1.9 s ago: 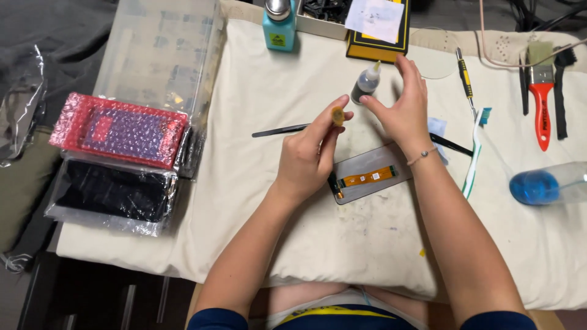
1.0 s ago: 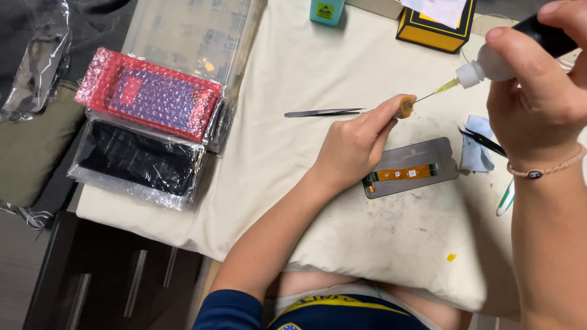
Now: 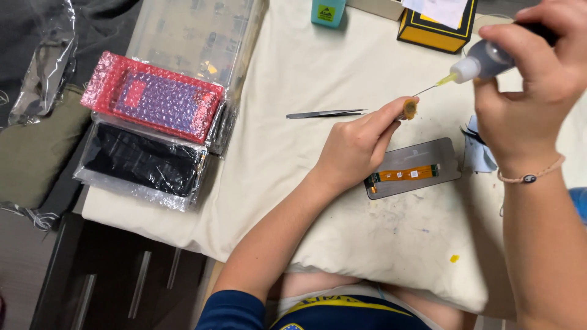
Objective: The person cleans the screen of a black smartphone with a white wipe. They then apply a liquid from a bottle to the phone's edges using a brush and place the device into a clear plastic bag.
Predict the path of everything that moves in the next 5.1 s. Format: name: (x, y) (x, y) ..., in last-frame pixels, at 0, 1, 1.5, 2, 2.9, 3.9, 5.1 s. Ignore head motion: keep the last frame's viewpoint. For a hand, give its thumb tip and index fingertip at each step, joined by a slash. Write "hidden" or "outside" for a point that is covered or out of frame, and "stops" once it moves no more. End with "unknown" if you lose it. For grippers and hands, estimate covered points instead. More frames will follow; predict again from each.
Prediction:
needle-tip squeeze bottle: (497, 55) (448, 75) stops
thin blue-handled brush: (409, 110) (472, 155) (564, 158) (551, 147) (527, 165) (464, 196) (539, 157)
black smartphone screen panel: (411, 169) (414, 168) (410, 144) (423, 149) (428, 152) (427, 154) (424, 156)
left hand: (390, 122)/(410, 103) (415, 187)/(385, 135) (379, 170)/(373, 154) (392, 169)/(405, 153) (396, 169)/(414, 154) (394, 173)/(418, 155) (397, 173)/(419, 155)
right hand: (486, 44)/(485, 29) (475, 125)/(475, 119) (509, 127)/(515, 131) (494, 126)/(485, 127) (451, 143)/(445, 147) (406, 171)/(401, 172) (476, 139)/(464, 144)

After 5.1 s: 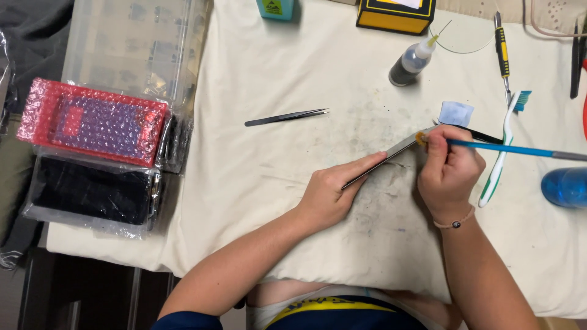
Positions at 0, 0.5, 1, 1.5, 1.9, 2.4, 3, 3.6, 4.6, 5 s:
thin blue-handled brush: (509, 148) (521, 137) (520, 139) (518, 142) (506, 156) (438, 187) (516, 187) (559, 101) (534, 114) (521, 148)
black smartphone screen panel: (387, 158) (388, 158) (388, 158) (389, 157) (391, 156) (391, 154) (397, 162) (398, 124) (402, 118) (408, 111)
left hand: (363, 177)/(383, 156) (363, 176)/(383, 158) (362, 177)/(383, 158) (364, 176)/(383, 157) (365, 172)/(385, 156) (365, 172)/(381, 158) (373, 172)/(384, 165) (390, 130)/(425, 91) (401, 114)/(436, 68) (413, 109)/(438, 63)
right hand: (443, 134)/(432, 138) (459, 125)/(448, 128) (455, 126)/(445, 130) (450, 131)/(436, 133) (426, 138)/(413, 143) (381, 164)/(376, 167) (438, 181)/(417, 173) (463, 96)/(444, 99) (415, 104)/(412, 108) (393, 127)/(390, 128)

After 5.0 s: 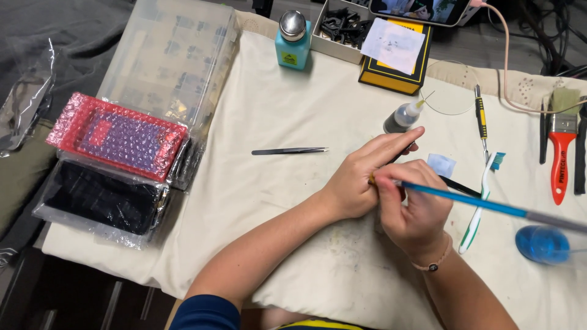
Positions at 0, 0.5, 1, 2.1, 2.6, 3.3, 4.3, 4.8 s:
thin blue-handled brush: (482, 203) (501, 173) (512, 155) (489, 206) (517, 200) (522, 172) (500, 158) (489, 171)
black smartphone screen panel: (393, 160) (389, 168) (390, 167) (389, 169) (398, 165) (385, 172) stops
left hand: (397, 160)/(418, 125) (389, 163)/(418, 133) (388, 173)/(416, 137) (393, 163)/(418, 134) (374, 178)/(381, 147) (359, 180)/(349, 174) (367, 193)/(382, 174) (366, 188)/(382, 173)
right hand: (379, 172)/(377, 173) (407, 152)/(405, 155) (422, 143)/(416, 150) (389, 167)/(389, 174) (440, 163)/(433, 161) (459, 152)/(452, 154) (439, 152)/(435, 152) (424, 156)/(421, 156)

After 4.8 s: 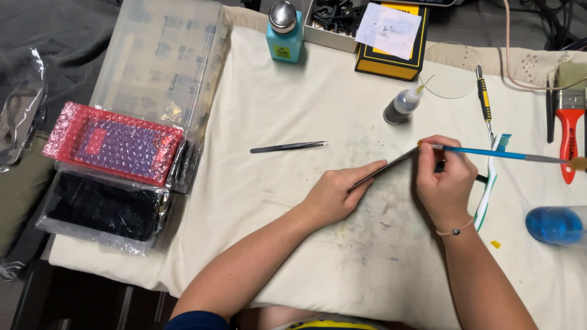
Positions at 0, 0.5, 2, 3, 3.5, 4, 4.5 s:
thin blue-handled brush: (495, 154) (463, 175) (419, 206) (432, 202) (433, 201) (448, 188) (470, 169)
right hand: (427, 143)/(424, 143) (399, 160)/(394, 161) (363, 186)/(360, 181) (373, 179)/(371, 172) (376, 177)/(373, 170) (391, 164)/(389, 161) (410, 152)/(405, 150)

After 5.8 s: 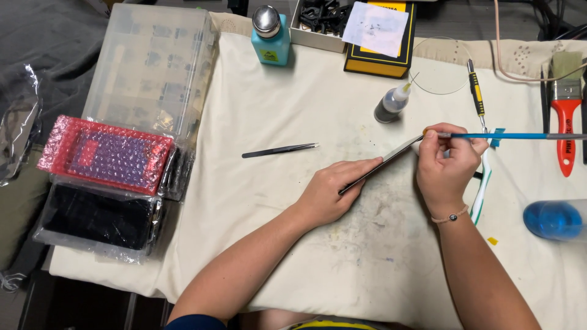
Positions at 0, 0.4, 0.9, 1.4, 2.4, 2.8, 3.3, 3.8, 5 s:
thin blue-handled brush: (509, 136) (483, 154) (432, 187) (417, 217) (467, 186) (463, 196) (426, 250) (442, 225) (436, 244)
black smartphone screen panel: (382, 163) (383, 163) (383, 161) (385, 161) (340, 170) (337, 174) stops
left hand: (360, 180)/(379, 162) (360, 177)/(381, 162) (359, 178)/(378, 161) (359, 185)/(373, 164) (338, 184)/(340, 182) (328, 183)/(349, 167) (340, 177)/(357, 163) (348, 179)/(360, 162) (347, 177)/(361, 161)
right hand: (436, 135)/(427, 137) (412, 143)/(410, 144) (379, 169)/(372, 165) (352, 187)/(349, 183) (378, 160)/(374, 159) (378, 167)/(376, 165) (353, 184)/(352, 184) stops

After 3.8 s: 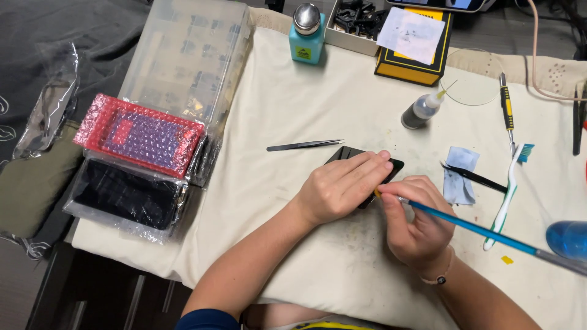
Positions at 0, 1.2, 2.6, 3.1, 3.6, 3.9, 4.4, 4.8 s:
thin blue-handled brush: (482, 230) (471, 249) (469, 256) (493, 215) (479, 248) (469, 156) (472, 177) (472, 177)
black smartphone screen panel: (365, 173) (365, 174) (366, 173) (366, 173) (364, 174) (375, 202) (373, 197) (373, 197)
left hand: (380, 179)/(394, 163) (379, 178)/(395, 163) (383, 173)/(396, 163) (380, 180)/(396, 163) (377, 170)/(386, 165) (407, 199)/(429, 199) (402, 246)/(412, 187) (400, 246)/(411, 187)
right hand: (385, 189)/(379, 188) (386, 187)/(381, 184) (390, 182)/(387, 181) (383, 189)/(380, 189) (388, 205)/(383, 203) (448, 181)/(468, 215) (475, 0)/outside outside

